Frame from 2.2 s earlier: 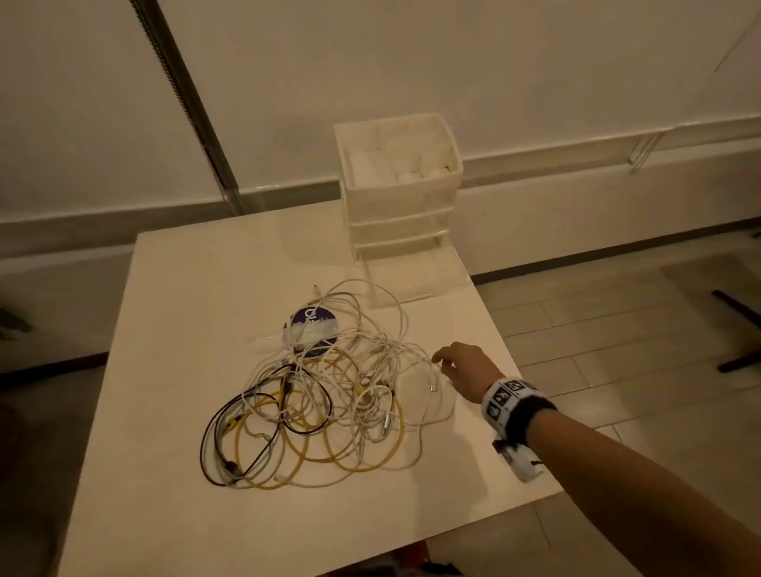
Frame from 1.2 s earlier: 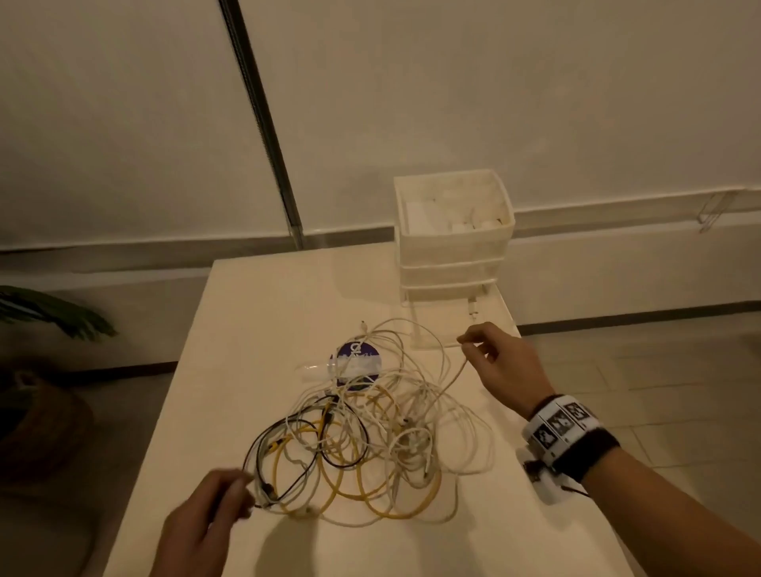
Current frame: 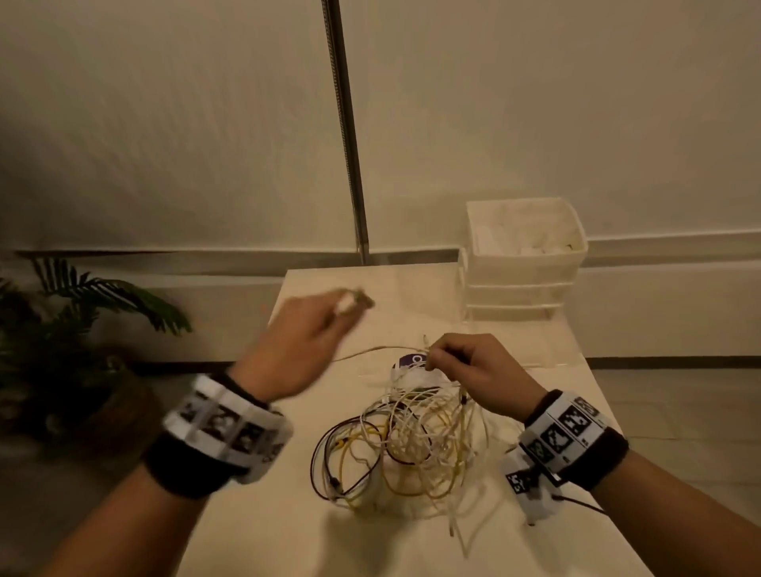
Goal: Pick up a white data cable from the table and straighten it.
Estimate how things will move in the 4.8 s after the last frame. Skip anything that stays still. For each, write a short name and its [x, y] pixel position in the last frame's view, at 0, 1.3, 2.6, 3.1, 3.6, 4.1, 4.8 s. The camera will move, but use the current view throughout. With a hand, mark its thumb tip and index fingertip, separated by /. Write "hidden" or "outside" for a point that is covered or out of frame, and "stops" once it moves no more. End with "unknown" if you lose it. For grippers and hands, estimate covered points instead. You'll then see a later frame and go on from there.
white USB cable: [383, 347] [385, 255] [337, 222] [382, 243] [386, 335] [372, 423] [421, 428]
left hand: [362, 305]/[376, 312] [313, 169]/[334, 182] [276, 161]/[299, 167] [313, 190]/[326, 212] [296, 205]/[316, 231] [356, 200]/[368, 257] [448, 285]/[433, 345]
right hand: [431, 353]/[427, 371] [441, 335]/[433, 340] [476, 339]/[475, 359] [403, 298]/[391, 316] [501, 499]/[487, 518] unknown

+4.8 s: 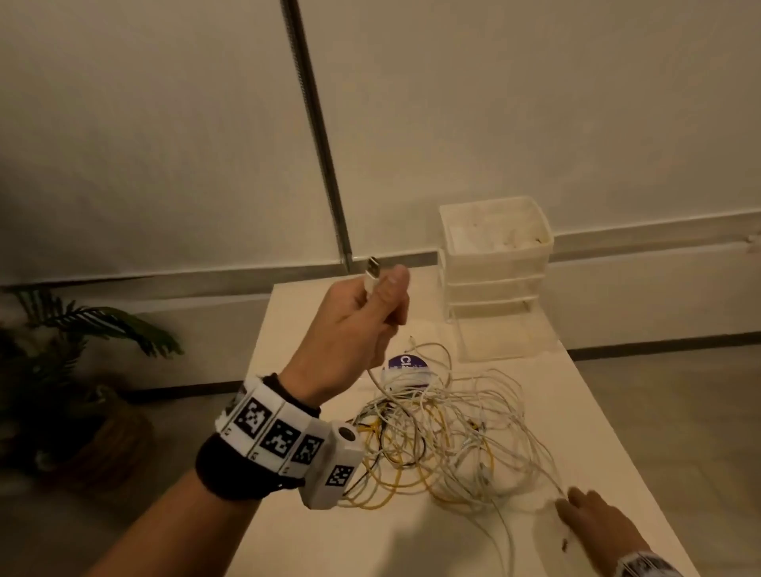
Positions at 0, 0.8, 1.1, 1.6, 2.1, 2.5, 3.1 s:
white USB cable: [390, 399] [392, 375] [384, 344] [379, 341] [307, 417] [342, 443] [320, 455]
white USB cable with blue-tipped plug: [541, 458] [445, 290] [403, 303] [396, 266] [378, 307] [416, 288] [403, 295]
left hand: [403, 270]/[398, 327] [396, 239]/[405, 238] [389, 215]/[405, 220] [357, 193]/[384, 238] [378, 224]/[378, 241] [370, 267]/[388, 264] [372, 260]/[397, 238]
right hand: [563, 522]/[550, 501] [445, 200]/[435, 210] [402, 219]/[380, 230] [410, 282]/[388, 272] [416, 321]/[417, 341] [419, 282]/[406, 303] [422, 303]/[417, 323]

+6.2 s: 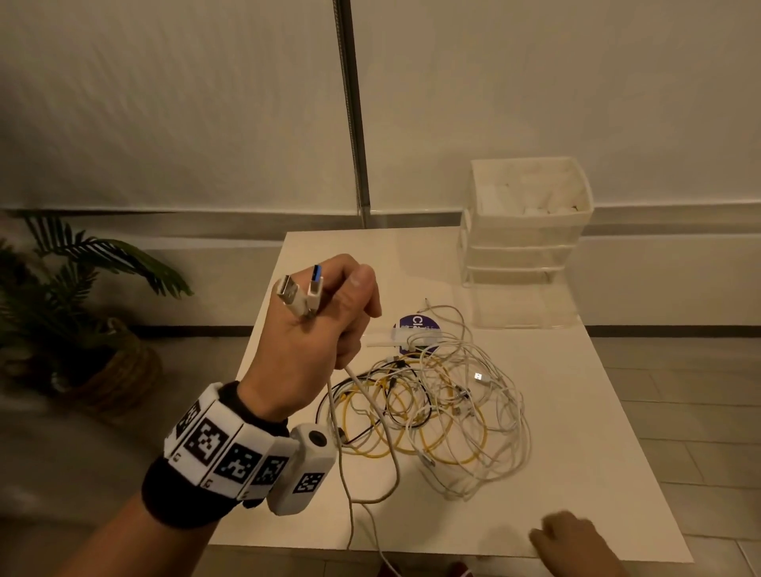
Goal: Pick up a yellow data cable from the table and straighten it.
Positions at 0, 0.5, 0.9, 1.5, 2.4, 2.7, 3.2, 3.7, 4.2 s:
white USB cable: [341, 470] [347, 469] [338, 477] [382, 351] [405, 345] [380, 323] hidden hidden hidden
white USB cable with blue-tipped plug: [390, 452] [404, 449] [396, 437] [433, 368] [441, 344] [419, 319] [404, 336] [389, 352] [375, 368]
thick white USB cable: [464, 482] [464, 482] [447, 407] [590, 207] hidden hidden hidden hidden hidden
left hand: [364, 275]/[373, 315] [350, 278]/[366, 319] [350, 260]/[367, 301] [427, 212]/[433, 202] [418, 186]/[451, 223] [343, 136]/[363, 203] [461, 230]/[448, 244] [438, 249]/[446, 267] [347, 182]/[354, 215]
right hand: [530, 534]/[548, 553] [423, 446]/[423, 429] [445, 363]/[426, 356] [507, 129]/[482, 159] [432, 241]/[411, 237] [441, 301]/[429, 306] [456, 306]/[464, 320] [476, 272]/[461, 278] [491, 371]/[489, 389]

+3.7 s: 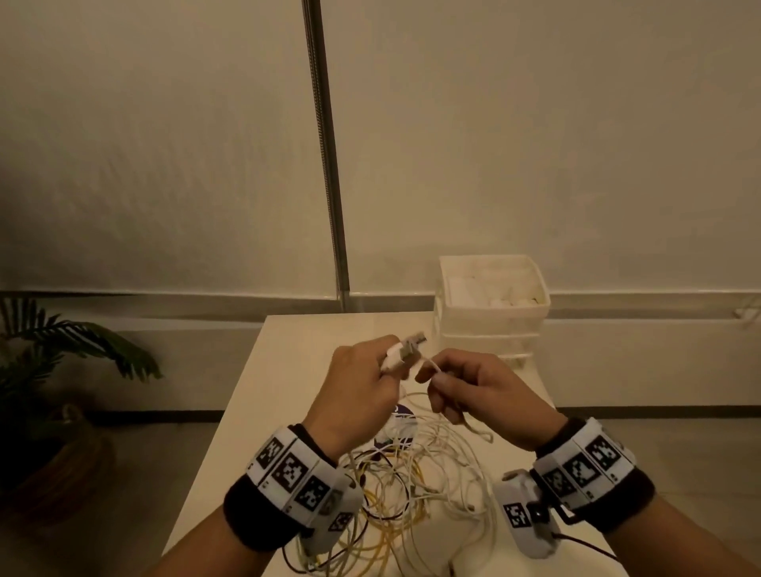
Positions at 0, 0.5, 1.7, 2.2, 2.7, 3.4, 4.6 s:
white USB cable with blue-tipped plug: [345, 471] [331, 488] [309, 507] outside outside hidden hidden
thick white USB cable: [458, 404] [358, 431] [311, 505] [220, 554] outside hidden hidden
yellow data cable: [380, 512] [380, 512] [380, 512] [380, 512] [380, 512] [376, 560] [365, 408]
left hand: [399, 356]/[406, 376] [312, 306]/[319, 331] [295, 313]/[303, 337] [196, 322]/[223, 335] [259, 368]/[280, 390] [298, 394]/[320, 441] [324, 313]/[355, 359]
right hand: [436, 377]/[422, 383] [458, 479]/[455, 500] [441, 433]/[438, 459] unknown

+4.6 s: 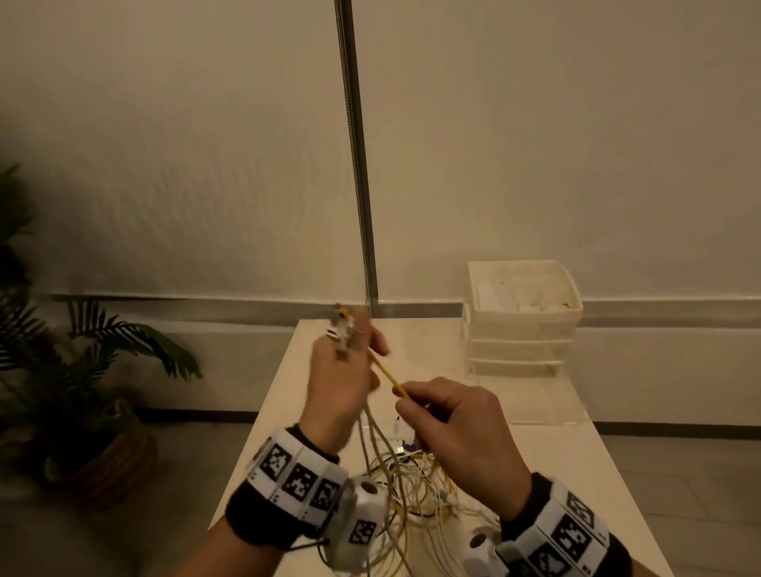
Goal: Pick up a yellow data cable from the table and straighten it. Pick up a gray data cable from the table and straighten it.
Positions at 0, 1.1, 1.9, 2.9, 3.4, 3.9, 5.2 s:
thick white USB cable: [386, 458] [312, 478] [346, 447] [305, 519] hidden hidden hidden
yellow data cable: [398, 390] [401, 351] [386, 345] [373, 458] hidden hidden [438, 519]
gray-white data cable: hidden hidden hidden [489, 514] [489, 514] [489, 514] [506, 478]
left hand: [361, 304]/[388, 348] [314, 310]/[314, 276] [290, 264]/[299, 259] [312, 347]/[322, 358] unknown
right hand: [400, 402]/[389, 392] [435, 404]/[438, 431] [443, 408]/[438, 429] [508, 546]/[490, 560] unknown

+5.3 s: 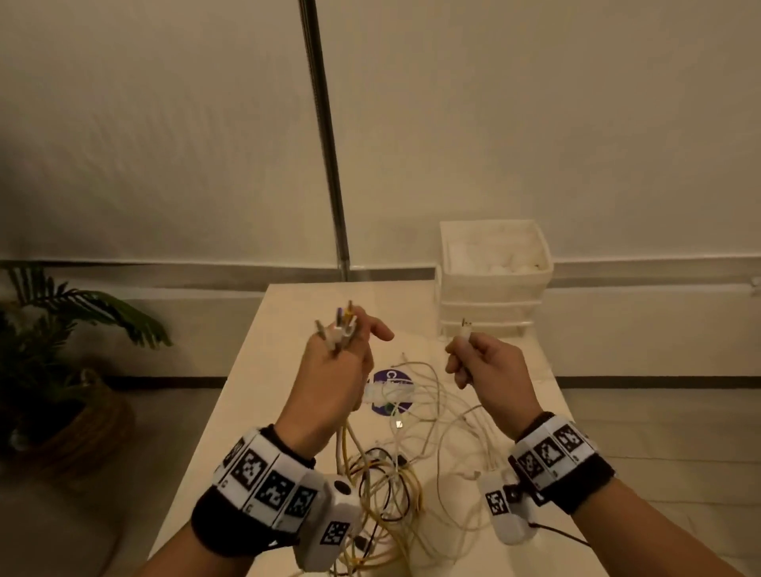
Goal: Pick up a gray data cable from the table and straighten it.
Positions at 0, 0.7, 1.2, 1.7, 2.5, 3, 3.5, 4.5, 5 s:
yellow data cable: [375, 494] [341, 498] [339, 513] [338, 519] [341, 518] [342, 518] [340, 512] hidden hidden
gray-white data cable: [458, 428] [343, 352] [394, 400] [372, 367] [374, 369] [411, 416] [385, 362] hidden hidden
left hand: [361, 310]/[387, 338] [300, 278]/[339, 315] [364, 394]/[378, 404] [267, 338]/[270, 354] [289, 325]/[300, 350] [371, 385]/[383, 398] [291, 321]/[320, 286] unknown
right hand: [457, 339]/[449, 357] [373, 362]/[357, 354] [380, 388]/[375, 400] [426, 388]/[416, 401] [434, 385]/[418, 401] [406, 386]/[402, 420] [427, 380]/[414, 398] unknown

